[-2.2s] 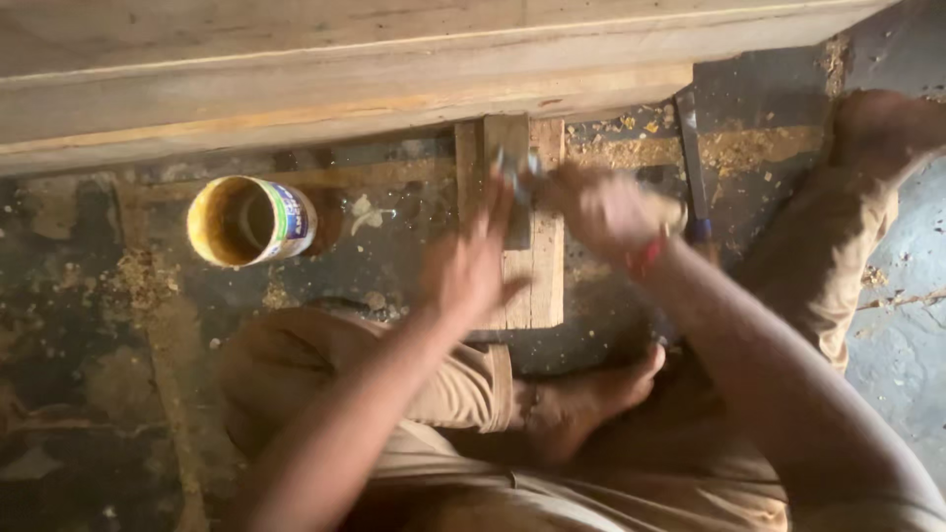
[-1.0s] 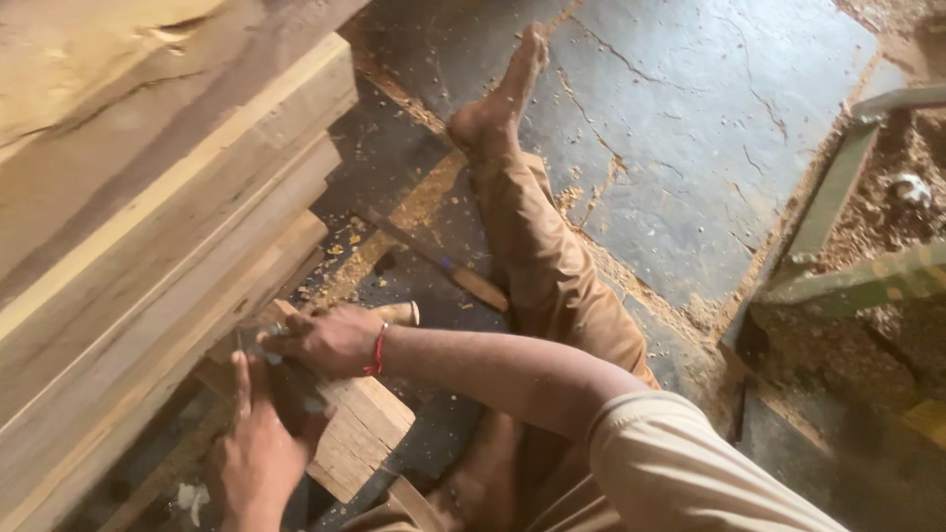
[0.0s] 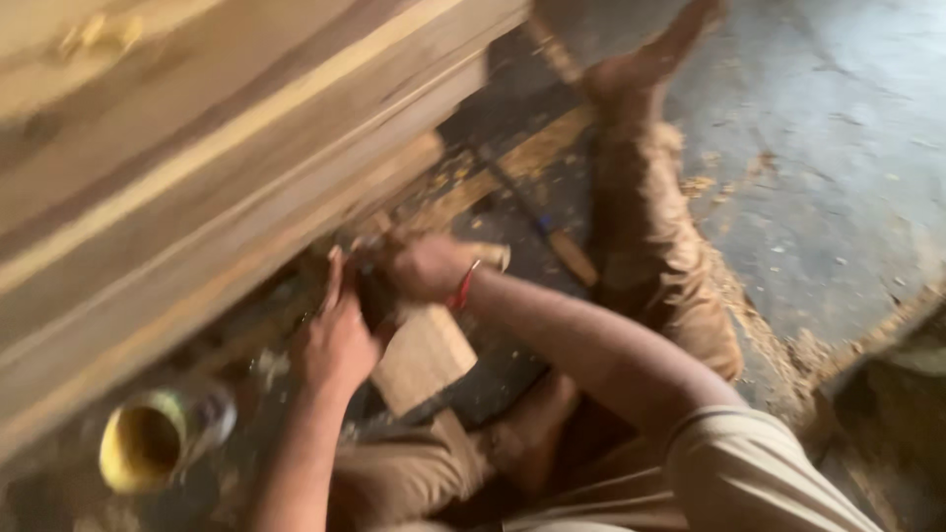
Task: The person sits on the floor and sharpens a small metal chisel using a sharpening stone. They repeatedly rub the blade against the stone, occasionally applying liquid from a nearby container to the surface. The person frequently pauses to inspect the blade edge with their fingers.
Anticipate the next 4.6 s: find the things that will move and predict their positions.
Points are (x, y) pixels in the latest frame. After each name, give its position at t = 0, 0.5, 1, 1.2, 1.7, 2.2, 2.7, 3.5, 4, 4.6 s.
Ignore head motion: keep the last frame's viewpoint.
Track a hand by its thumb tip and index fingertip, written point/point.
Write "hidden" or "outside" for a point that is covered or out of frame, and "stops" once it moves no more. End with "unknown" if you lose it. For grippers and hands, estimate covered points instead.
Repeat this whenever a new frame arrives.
wide-blade chisel with wooden handle: (421, 257) (405, 230) (403, 225) (426, 264) (422, 259) (425, 262) (433, 263) (413, 238) (426, 244) (431, 240)
left hand: (392, 318)/(348, 252) (395, 301)/(320, 236) (401, 321)/(331, 258) (433, 366)/(348, 300) (421, 351)/(340, 288) (417, 350)/(350, 277) (421, 351)/(345, 279) (405, 328)/(332, 255) (422, 346)/(353, 270) (403, 319)/(339, 251)
right hand: (389, 277)/(394, 271) (370, 252)/(342, 228) (393, 235)/(348, 237) (424, 261)/(362, 267) (412, 262)/(368, 264) (416, 265)/(373, 257) (416, 269)/(390, 260) (403, 243)/(364, 239) (408, 255)/(368, 251) (411, 240)/(373, 228)

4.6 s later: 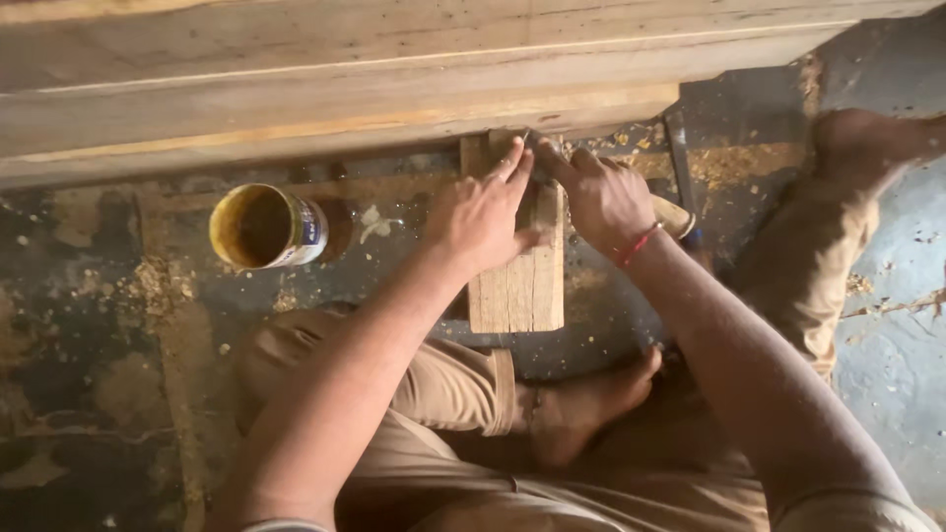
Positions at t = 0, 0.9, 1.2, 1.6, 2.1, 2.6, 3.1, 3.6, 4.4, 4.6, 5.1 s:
wide-blade chisel with wooden handle: (603, 189) (648, 443) (638, 445) (634, 435) (627, 431) (622, 422) (622, 423) (622, 432) stops
left hand: (540, 245)/(518, 154) (537, 469)/(539, 396) (548, 456)/(533, 400) (511, 423)/(521, 387) (514, 427)/(516, 380) (512, 417)/(504, 372) (506, 412)/(499, 371) (498, 405)/(494, 367) (501, 409)/(494, 379) stops
right hand: (579, 180)/(552, 152) (599, 424)/(581, 411) (593, 434)/(588, 433) (589, 421)/(584, 429) (587, 420)/(585, 421) (582, 419)/(591, 426) stops

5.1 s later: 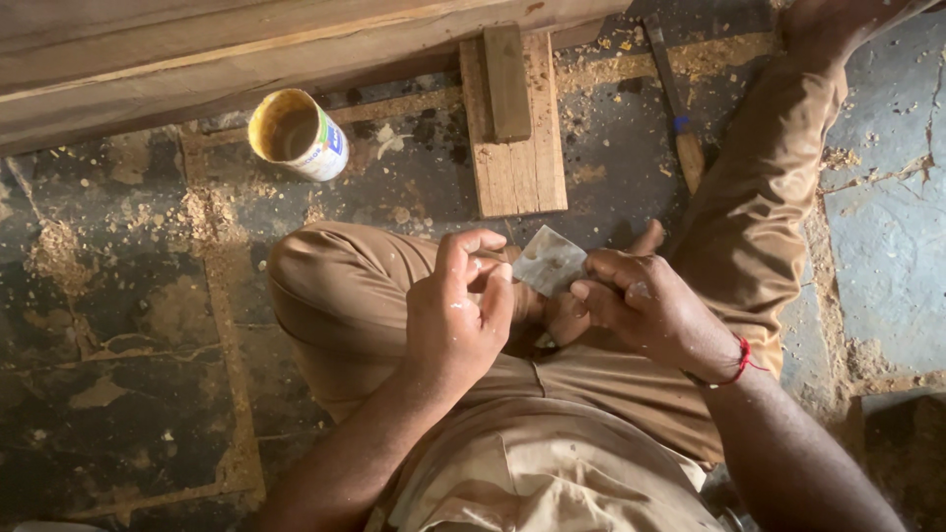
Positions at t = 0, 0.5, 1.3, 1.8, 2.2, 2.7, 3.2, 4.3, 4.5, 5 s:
wide-blade chisel with wooden handle: (616, 288) (611, 297) (598, 325) (556, 318) (620, 267) (646, 239) hidden (688, 264) (740, 236) (712, 202)
rectangular sharpening stone: (507, 84) (507, 84) (507, 84) (507, 84) (507, 84) (507, 84) (507, 84) (507, 84) (507, 84) (533, 66)
left hand: (506, 265)/(492, 237) (497, 271)/(484, 239) (487, 290)/(491, 275) (472, 246)/(476, 243) (552, 214)/(553, 212) (637, 221)/(634, 217) (682, 228)/(678, 223) (544, 207)/(542, 187) (586, 124)/(556, 99) (559, 104)/(499, 62)
right hand: (577, 291)/(595, 299) (574, 296)/(596, 300) (570, 313)/(559, 304) (589, 321)/(587, 324) (607, 271)/(597, 272) (629, 240)/(626, 227) (669, 276)/(654, 241) (702, 288)/(702, 241) (730, 269)/(748, 227) (734, 261)/(754, 220)

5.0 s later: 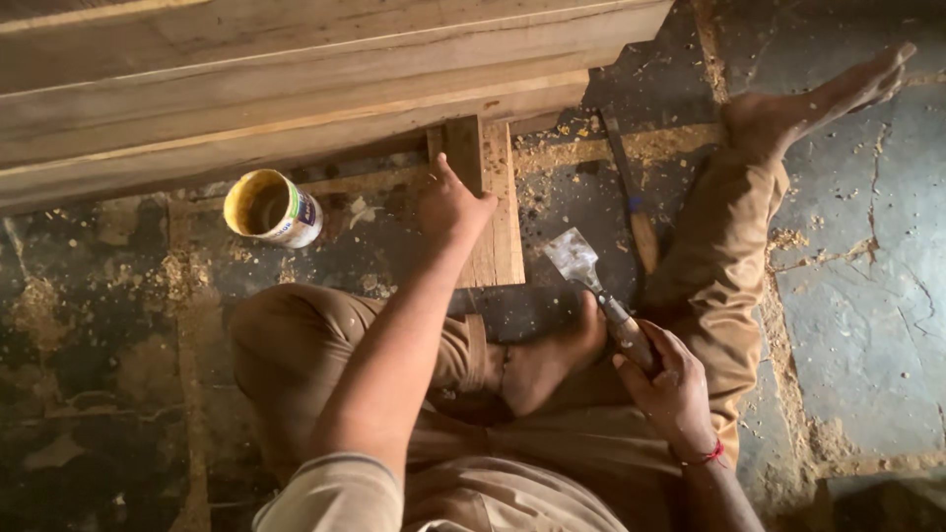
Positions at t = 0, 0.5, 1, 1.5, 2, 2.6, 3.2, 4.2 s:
wide-blade chisel with wooden handle: (606, 303) (592, 270) (543, 193) (554, 172) (549, 161) (573, 222) (580, 175) (568, 157)
left hand: (487, 193)/(434, 153) (462, 190)/(444, 175) (478, 191)/(470, 181) (573, 181)/(551, 171) (564, 159)/(545, 164) (566, 203)/(547, 206) (584, 182)/(561, 180) (572, 154)/(551, 150)
right hand: (621, 359)/(640, 323) (611, 320)/(627, 282) (576, 218)/(567, 172) (572, 178)/(570, 149) (582, 171)/(593, 161) (635, 232)/(672, 219) (636, 203)/(653, 190) (625, 175)/(626, 163)

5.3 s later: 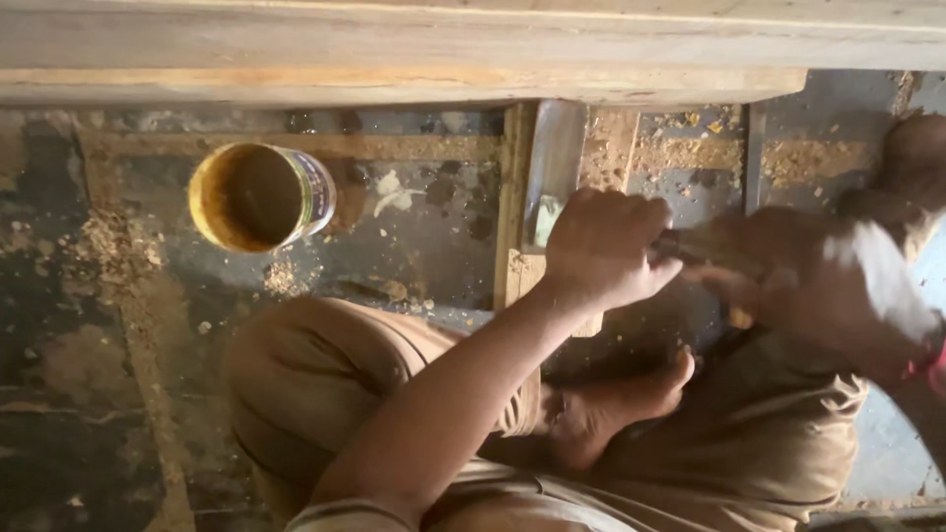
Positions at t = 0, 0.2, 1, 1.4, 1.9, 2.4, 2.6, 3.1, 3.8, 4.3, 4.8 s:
wide-blade chisel with wooden handle: (659, 244) (671, 163) (683, 238) (679, 241) (683, 244) (674, 227) (671, 161) (668, 178) (660, 245) (668, 250) (679, 231)
left hand: (677, 248)/(645, 233) (699, 194)/(661, 176) (704, 241)/(670, 220) (713, 240)/(676, 226) (710, 250)/(670, 232) (704, 231)/(664, 213) (701, 172)/(668, 159) (703, 201)/(660, 180) (681, 252)/(644, 231) (694, 261)/(651, 237) (713, 243)/(672, 212)
right hand: (714, 263)/(717, 234) (709, 216)/(714, 187) (720, 270)/(764, 248) (734, 286)/(785, 280) (719, 249)/(766, 232) (715, 238)/(746, 221) (731, 202)/(751, 180) (728, 220)/(732, 202) (707, 271)/(747, 263) (702, 263)/(714, 228) (725, 212)/(711, 194)

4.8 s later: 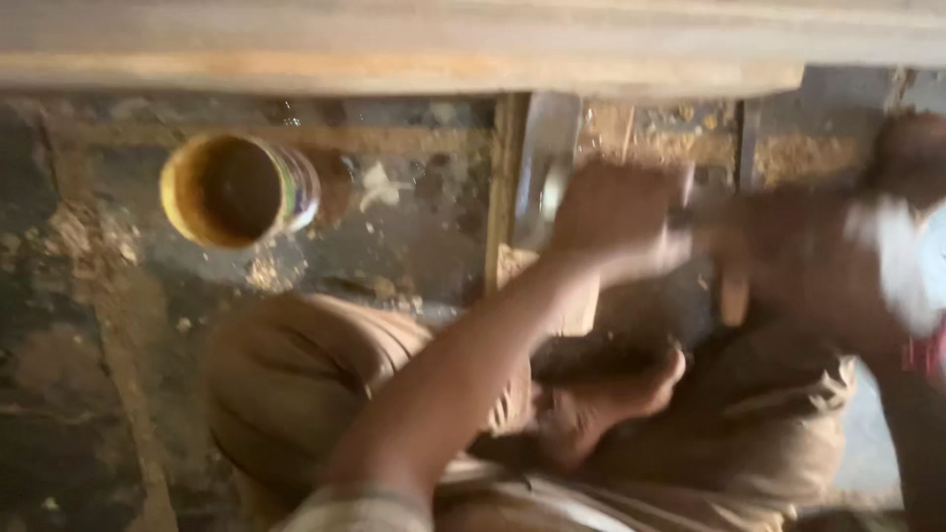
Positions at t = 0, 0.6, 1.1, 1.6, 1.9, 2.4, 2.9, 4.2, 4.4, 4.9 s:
wide-blade chisel with wooden handle: (674, 217) (682, 142) (687, 149) (686, 151) (671, 234) (663, 217) (666, 205) (666, 236) (682, 146) (681, 144)
left hand: (708, 229)/(668, 198) (717, 165)/(677, 136) (718, 168)/(684, 136) (723, 167)/(684, 138) (708, 231)/(661, 212) (683, 224)/(656, 191) (678, 207)/(660, 181) (697, 238)/(665, 216) (717, 173)/(686, 143) (707, 157)/(676, 141)
right hand: (721, 198)/(707, 180) (737, 179)/(746, 156) (737, 190)/(757, 178) (734, 198)/(761, 170) (704, 246)/(711, 215) (693, 242)/(721, 228) (704, 223)/(707, 191) (733, 261)/(785, 246) (741, 220)/(819, 217) (737, 191)/(782, 175)

